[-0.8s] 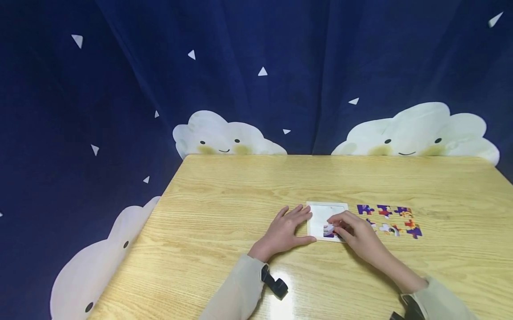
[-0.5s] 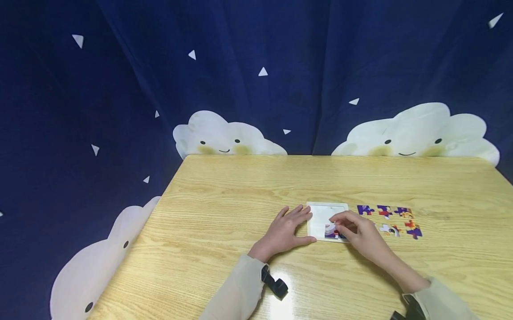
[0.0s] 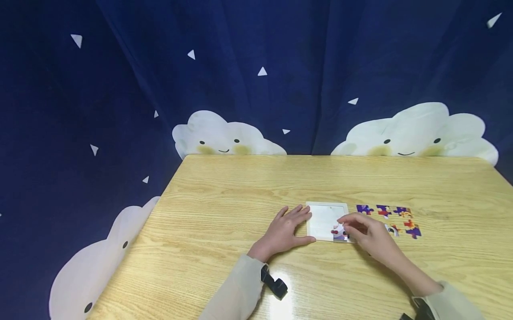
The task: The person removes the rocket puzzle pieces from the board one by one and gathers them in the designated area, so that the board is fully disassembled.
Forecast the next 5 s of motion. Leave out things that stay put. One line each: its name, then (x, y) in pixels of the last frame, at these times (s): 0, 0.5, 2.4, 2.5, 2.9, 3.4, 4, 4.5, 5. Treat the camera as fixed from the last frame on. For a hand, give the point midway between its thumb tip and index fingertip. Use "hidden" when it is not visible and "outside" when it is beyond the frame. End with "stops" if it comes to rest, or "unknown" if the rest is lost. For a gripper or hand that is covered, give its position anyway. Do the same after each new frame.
white and purple puzzle piece: (339, 233) (358, 236) (400, 250) stops
right hand: (342, 225) (360, 228) (400, 240) (400, 240) (399, 240) (395, 239) (357, 234) (344, 230) (341, 230)

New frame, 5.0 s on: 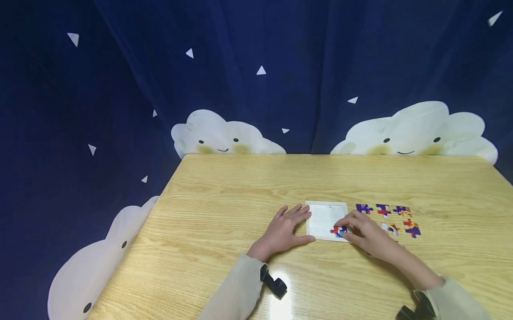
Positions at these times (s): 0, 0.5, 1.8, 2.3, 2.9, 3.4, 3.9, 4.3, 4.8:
red and blue puzzle piece: (340, 231) (340, 230) (349, 232) (365, 237) (389, 241) (409, 247) (422, 250) (422, 251) hidden
right hand: (341, 230) (341, 230) (352, 227) (367, 231) (391, 235) (411, 240) (423, 243) (424, 245) unknown

